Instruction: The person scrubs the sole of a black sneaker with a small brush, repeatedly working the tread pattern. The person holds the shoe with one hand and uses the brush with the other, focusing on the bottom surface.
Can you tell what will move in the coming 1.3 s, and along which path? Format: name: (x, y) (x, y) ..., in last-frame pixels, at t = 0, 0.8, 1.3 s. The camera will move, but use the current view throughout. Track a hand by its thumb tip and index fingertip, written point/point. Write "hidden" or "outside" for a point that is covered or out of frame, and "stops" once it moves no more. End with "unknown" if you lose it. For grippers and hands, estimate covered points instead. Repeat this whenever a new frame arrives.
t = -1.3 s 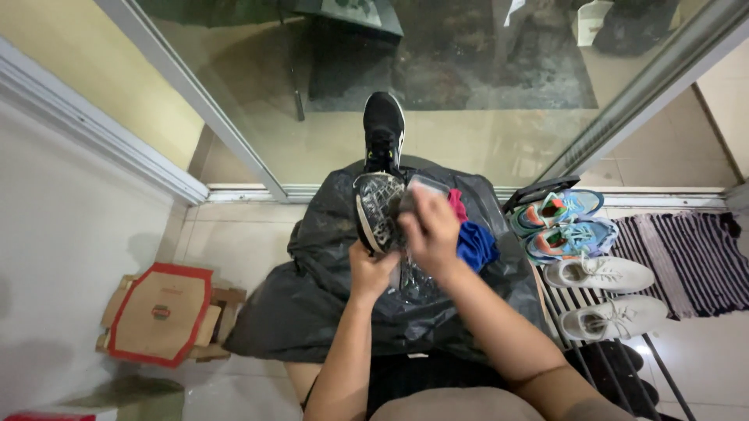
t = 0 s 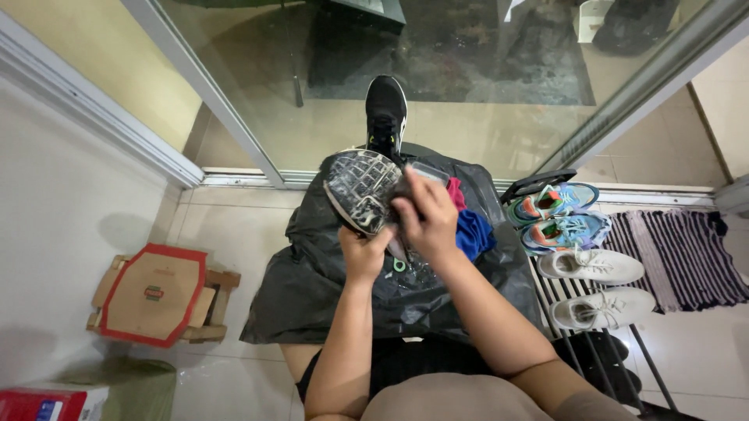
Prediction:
black sneaker with patterned sole: (362, 192) (343, 197) (346, 196)
small dark scrub brush: (400, 193) (392, 214) (388, 216)
left hand: (386, 227)/(380, 205) (376, 229)/(364, 210) (374, 228)/(367, 211)
right hand: (395, 196)/(408, 169) (385, 228)/(393, 193) (376, 230)/(388, 201)

